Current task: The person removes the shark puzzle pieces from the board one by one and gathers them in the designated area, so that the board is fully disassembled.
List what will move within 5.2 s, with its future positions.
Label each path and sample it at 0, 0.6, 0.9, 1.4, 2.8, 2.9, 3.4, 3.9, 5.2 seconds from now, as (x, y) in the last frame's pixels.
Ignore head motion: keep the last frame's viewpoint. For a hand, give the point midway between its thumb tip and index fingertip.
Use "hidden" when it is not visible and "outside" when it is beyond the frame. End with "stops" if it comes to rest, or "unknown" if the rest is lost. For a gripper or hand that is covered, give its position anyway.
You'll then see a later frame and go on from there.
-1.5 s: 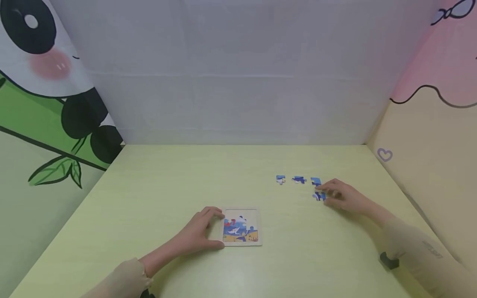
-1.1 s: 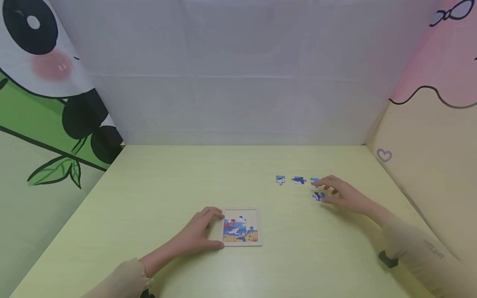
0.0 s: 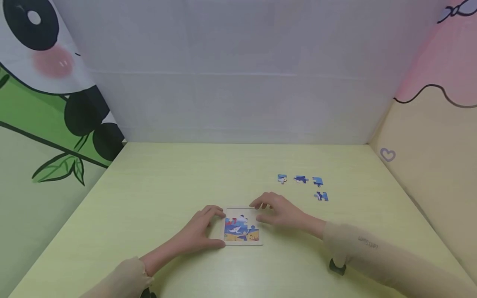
light blue and white puzzle piece: (242, 223) (242, 223) (241, 223) (241, 222) (271, 207) (277, 205) (298, 195) (305, 194) (304, 195)
right hand: (247, 211) (236, 223) (235, 221) (236, 218) (264, 201) (271, 199) (292, 190) (299, 189) (297, 186)

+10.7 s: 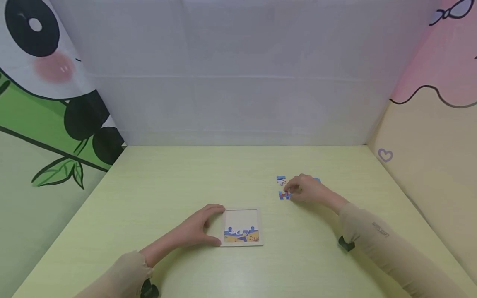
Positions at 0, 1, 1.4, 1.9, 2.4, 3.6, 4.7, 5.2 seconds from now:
corner puzzle piece with yellow shark: (253, 236) (253, 236) (253, 236) (253, 236) (259, 226) stops
right hand: (281, 195) (273, 188) (258, 199) (252, 226) (251, 226) (247, 228) (250, 226) (251, 225)

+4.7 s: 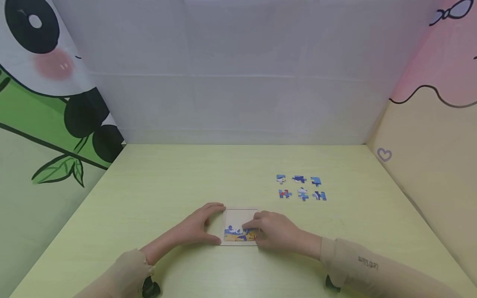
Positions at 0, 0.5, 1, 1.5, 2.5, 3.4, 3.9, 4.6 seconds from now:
corner puzzle piece with yellow shark: (253, 234) (253, 233) (254, 233) (263, 230) (324, 212) stops
right hand: (245, 231) (246, 230) (246, 232) (254, 227) (315, 212) (319, 212) (317, 213) (314, 209)

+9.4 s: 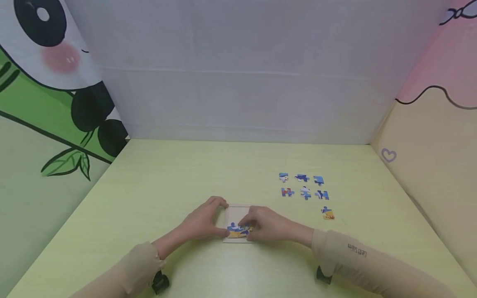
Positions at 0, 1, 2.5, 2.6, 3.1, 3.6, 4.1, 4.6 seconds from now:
blue, white and sandy edge puzzle piece: (243, 232) (253, 227) (308, 212) stops
right hand: (237, 231) (248, 226) (301, 213) (302, 213) (302, 213) (302, 212) (273, 207) (234, 224)

